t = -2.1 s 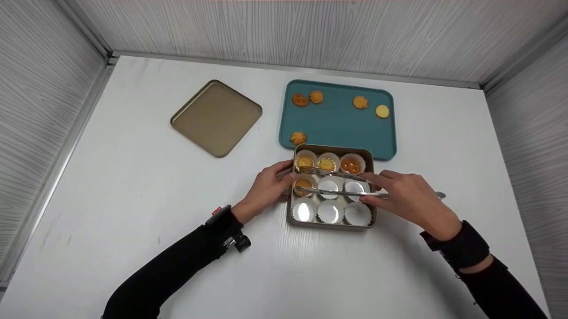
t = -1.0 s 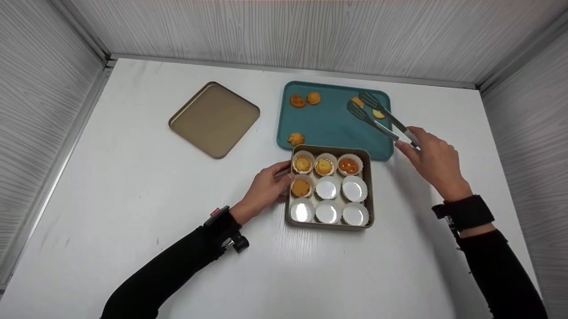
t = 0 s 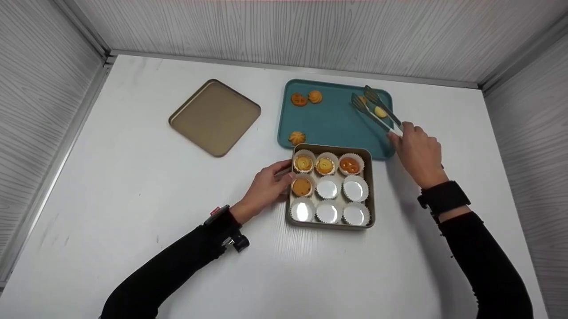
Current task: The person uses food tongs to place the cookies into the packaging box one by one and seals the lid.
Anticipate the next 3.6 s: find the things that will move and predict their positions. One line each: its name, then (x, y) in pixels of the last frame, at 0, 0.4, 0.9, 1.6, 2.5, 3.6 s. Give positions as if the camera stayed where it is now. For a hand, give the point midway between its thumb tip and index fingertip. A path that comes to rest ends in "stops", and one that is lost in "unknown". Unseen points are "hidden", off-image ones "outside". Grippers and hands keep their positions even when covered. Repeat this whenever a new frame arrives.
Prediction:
metal food tongs: (390, 122) (389, 123) (390, 124) (391, 128) (387, 152) (385, 180)
golden scalloped cookie: (361, 101) (361, 102) (362, 102) (362, 104) (340, 129) (330, 169)
right hand: (393, 127) (393, 128) (392, 129) (393, 134) (392, 156) (394, 184)

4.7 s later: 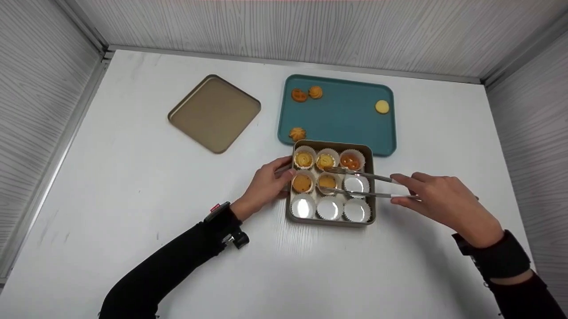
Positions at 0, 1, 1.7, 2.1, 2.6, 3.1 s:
metal food tongs: (380, 186) (411, 138) (411, 128) (411, 126) (404, 126) (401, 129)
right hand: (389, 188) (417, 147) (416, 139) (415, 137) (408, 138) (406, 138)

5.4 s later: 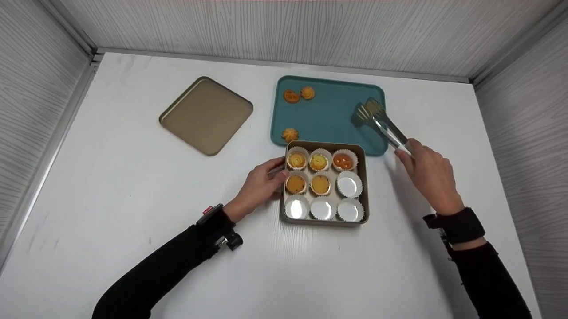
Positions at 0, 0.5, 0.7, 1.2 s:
metal food tongs: (394, 136) (393, 144) (392, 149) (398, 165)
pale yellow round cookie: (368, 110) (365, 118) (363, 123) (360, 145)
right hand: (398, 149) (400, 155) (401, 160) (410, 172)

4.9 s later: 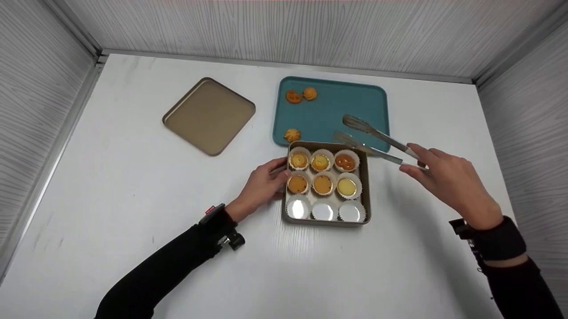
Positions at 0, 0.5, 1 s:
metal food tongs: (393, 152) (373, 124) (360, 110)
right hand: (401, 156) (381, 132) (365, 120)

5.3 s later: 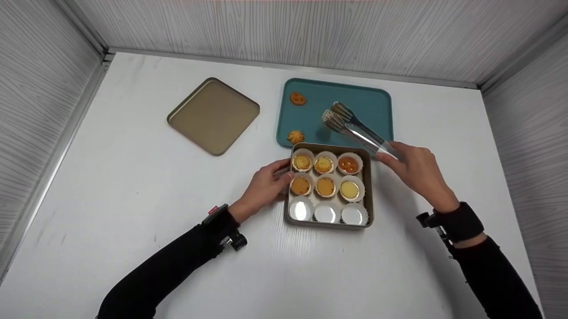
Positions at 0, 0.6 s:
metal food tongs: (368, 139) (368, 162)
golden ridged round cookie: (335, 116) (327, 142)
right hand: (378, 145) (377, 169)

